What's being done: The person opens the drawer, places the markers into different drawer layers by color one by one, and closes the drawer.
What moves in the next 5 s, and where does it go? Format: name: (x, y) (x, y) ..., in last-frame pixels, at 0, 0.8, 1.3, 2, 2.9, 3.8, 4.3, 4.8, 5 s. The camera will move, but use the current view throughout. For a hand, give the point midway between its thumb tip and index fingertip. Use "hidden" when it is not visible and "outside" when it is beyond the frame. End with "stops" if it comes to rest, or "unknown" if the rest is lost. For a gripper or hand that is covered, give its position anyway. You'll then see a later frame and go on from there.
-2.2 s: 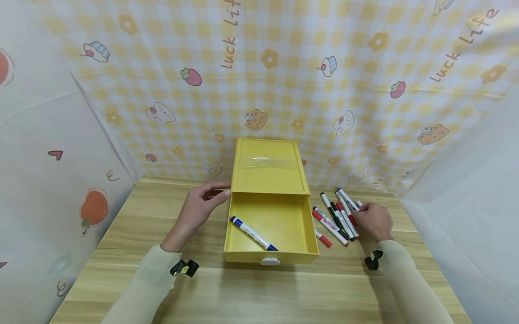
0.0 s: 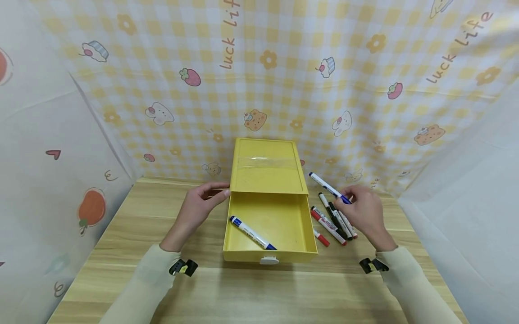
white marker with blue cap: (330, 188) (328, 186) (319, 188) (294, 204) (276, 201) (263, 212) (258, 218) (256, 221) (256, 222)
right hand: (340, 201) (338, 198) (330, 199) (306, 211) (288, 205) (278, 213) (271, 219) (266, 224) (265, 225)

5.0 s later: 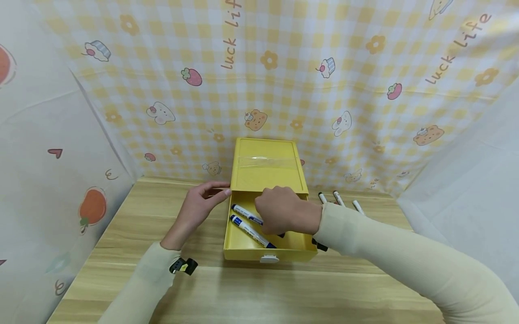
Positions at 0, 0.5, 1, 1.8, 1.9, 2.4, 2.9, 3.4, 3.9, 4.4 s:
yellow drawer with white handle: (269, 227) (269, 227) (269, 227) (269, 227) (269, 227) (269, 227) (270, 227) (270, 223) (269, 217) (270, 212)
right hand: (265, 224) (265, 224) (267, 227) (287, 250) (286, 256) (279, 267) (275, 267) (275, 259) (273, 247) (274, 237)

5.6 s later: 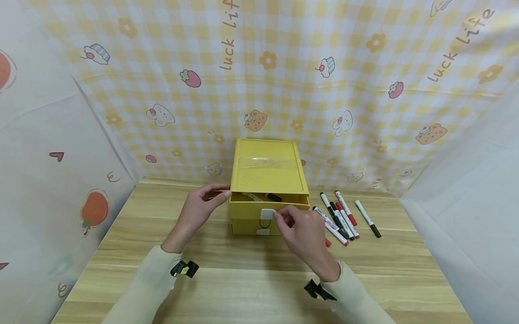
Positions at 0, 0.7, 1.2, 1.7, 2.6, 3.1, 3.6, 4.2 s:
yellow drawer with black loop pull: (261, 223) (261, 223) (261, 223) (261, 223) (265, 217) (265, 222) (265, 226) (265, 233)
right hand: (274, 217) (273, 209) (273, 206) (274, 215) (266, 227) (268, 233) (268, 248) (268, 267)

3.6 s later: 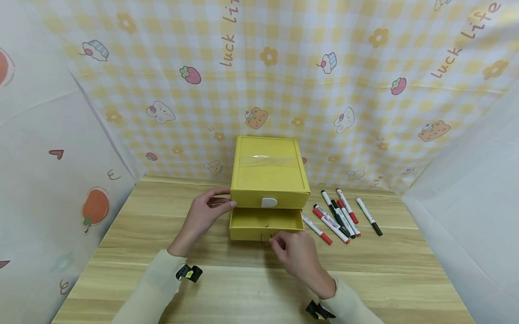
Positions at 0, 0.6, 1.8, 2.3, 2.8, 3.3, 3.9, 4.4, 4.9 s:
yellow drawer with black loop pull: (266, 224) (266, 231) (266, 246) stops
right hand: (269, 246) (269, 265) (270, 302) (271, 303) (267, 306) (287, 268) (313, 222) (317, 233) (317, 235)

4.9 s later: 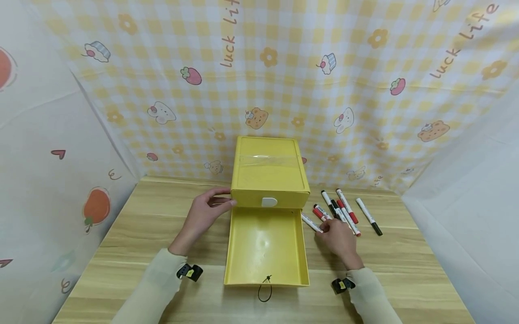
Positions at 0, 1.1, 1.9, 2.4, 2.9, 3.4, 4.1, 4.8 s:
white marker with red cap: (316, 228) (321, 220) (326, 220) (325, 226) (305, 225) (283, 225) (262, 233) (256, 249)
right hand: (317, 235) (324, 228) (337, 234) (334, 238) (312, 236) (292, 234) (271, 240) (263, 256)

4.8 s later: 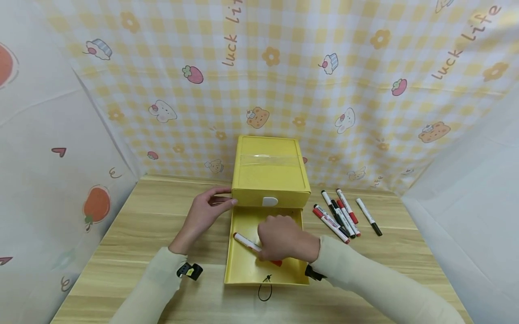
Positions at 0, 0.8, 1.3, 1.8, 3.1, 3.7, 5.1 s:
white marker with red cap: (256, 248) (251, 258) stops
right hand: (263, 255) (256, 265) (264, 251) (293, 230) (331, 230) stops

